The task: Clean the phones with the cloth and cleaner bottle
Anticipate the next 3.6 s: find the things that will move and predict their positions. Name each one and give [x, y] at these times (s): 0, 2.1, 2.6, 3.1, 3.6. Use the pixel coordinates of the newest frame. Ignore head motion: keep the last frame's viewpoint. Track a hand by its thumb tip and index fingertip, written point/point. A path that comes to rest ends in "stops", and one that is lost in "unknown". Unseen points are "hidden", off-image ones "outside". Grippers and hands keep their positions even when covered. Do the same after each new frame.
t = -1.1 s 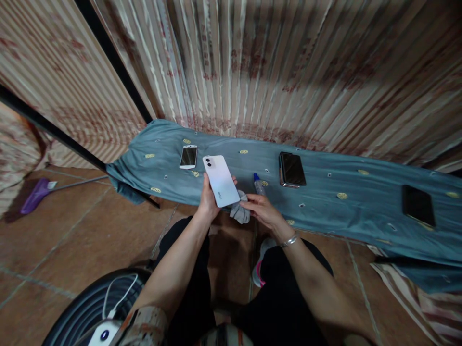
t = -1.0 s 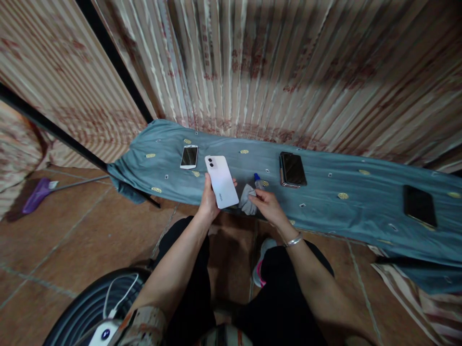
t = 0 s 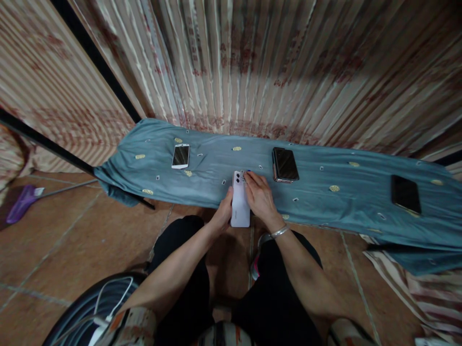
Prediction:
pale lavender dual-camera phone: [240, 199] [233, 195] [232, 190] [221, 181] [215, 185]
small grey cloth: [247, 177] [236, 180] [228, 191] [219, 200] [220, 204]
left hand: [232, 188]/[245, 189] [223, 183]/[235, 183] [224, 183]/[236, 181] [209, 177]/[232, 179] [198, 177]/[223, 174]
right hand: [246, 184]/[241, 173] [235, 191]/[233, 176] [231, 198]/[226, 181] [222, 210]/[212, 196] [227, 215]/[214, 205]

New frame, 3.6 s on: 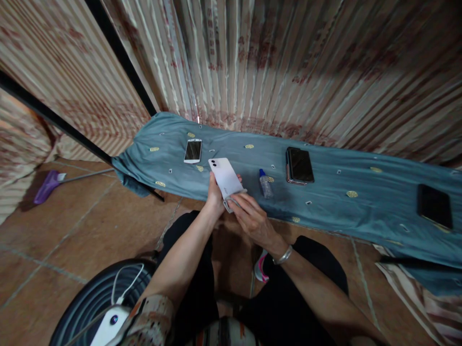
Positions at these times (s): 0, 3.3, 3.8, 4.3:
pale lavender dual-camera phone: [226, 181] [303, 164] stops
small grey cloth: [231, 201] [305, 192] [301, 189] [302, 184]
left hand: [210, 172]/[235, 171] [305, 185]/[297, 172] unknown
right hand: [238, 212]/[226, 201] [309, 176]/[310, 183] [305, 175]/[306, 185] [303, 176]/[304, 179]

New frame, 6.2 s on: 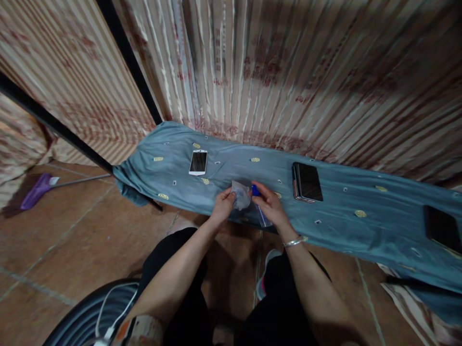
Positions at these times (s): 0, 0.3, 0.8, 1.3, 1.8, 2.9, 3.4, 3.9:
white single-camera phone: [199, 161] [199, 161] [199, 161] [199, 161] [199, 161] hidden [198, 160] [234, 187]
small grey cloth: [240, 195] [240, 196] [238, 193] [238, 192] [238, 194] [249, 194] [250, 195] [263, 185]
clear cleaner bottle with blue cap: [261, 205] [254, 201] [249, 199] [248, 199] [265, 190] [278, 191] stops
right hand: [252, 197]/[249, 182] [248, 199]/[247, 182] [244, 196]/[239, 185] [244, 197]/[240, 188] [260, 187]/[262, 174] [255, 187]/[253, 187] [256, 188]/[256, 188] [271, 181]/[269, 181]

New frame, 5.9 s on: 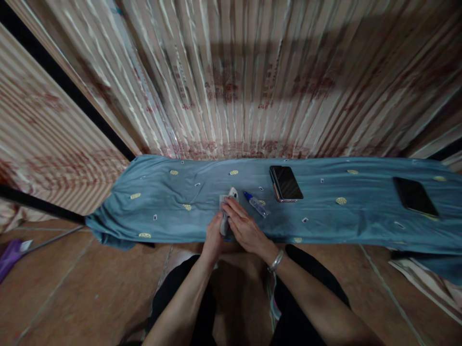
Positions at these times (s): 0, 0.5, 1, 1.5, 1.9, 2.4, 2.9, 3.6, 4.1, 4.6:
white single-camera phone: [228, 211] [231, 214] [227, 212] [223, 210] [219, 208] [217, 205] [212, 218] [207, 215] [210, 212] [208, 209]
small grey cloth: [224, 207] [234, 193] [235, 196] [233, 195] [228, 204] [201, 212] [213, 196] [219, 197] [220, 201] [216, 206]
left hand: [224, 213]/[225, 208] [228, 213]/[230, 204] [220, 212]/[223, 203] [211, 210]/[219, 203] [205, 209]/[219, 203] [197, 211]/[216, 205] [202, 213]/[212, 207] [198, 215]/[206, 205] [201, 215]/[207, 206] [200, 214]/[204, 204]
right hand: [230, 220]/[220, 203] [236, 206]/[232, 188] [232, 208]/[234, 188] [231, 209]/[235, 188] [227, 217]/[228, 196] [206, 236]/[197, 217] [221, 208]/[208, 194] [220, 203]/[217, 187] [216, 204]/[214, 194] [213, 213]/[211, 198]

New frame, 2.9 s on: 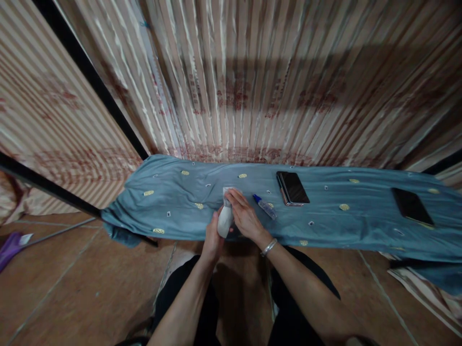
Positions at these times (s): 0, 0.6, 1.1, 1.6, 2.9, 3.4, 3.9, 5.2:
white single-camera phone: [226, 215] [222, 212] [224, 209] [222, 208] hidden [218, 217] hidden [214, 218]
small grey cloth: [227, 195] [232, 197] [232, 200] [227, 205] [226, 214] [224, 216] [219, 224] [216, 234]
right hand: [234, 206]/[223, 193] [232, 202]/[230, 187] [228, 204]/[226, 194] [225, 212]/[223, 197] [227, 220]/[220, 209] [229, 225]/[220, 213] [224, 234]/[216, 218] [222, 245]/[210, 231]

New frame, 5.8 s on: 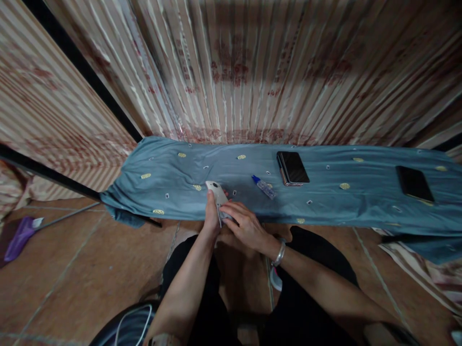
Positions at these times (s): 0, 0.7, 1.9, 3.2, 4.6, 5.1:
white single-camera phone: [218, 201] [215, 198] [236, 206] [238, 215] [238, 213] [237, 210]
small grey cloth: [224, 215] [234, 217] [247, 196] [235, 192] [236, 190] [246, 195]
left hand: [209, 189]/[223, 191] [205, 189]/[218, 185] [226, 197]/[237, 194] [228, 197]/[244, 196] [232, 199]/[244, 201] [234, 198]/[241, 197]
right hand: [224, 218]/[215, 211] [234, 211]/[227, 206] [244, 190]/[238, 188] [239, 199]/[230, 191] [242, 196]/[232, 185] [245, 192]/[238, 185]

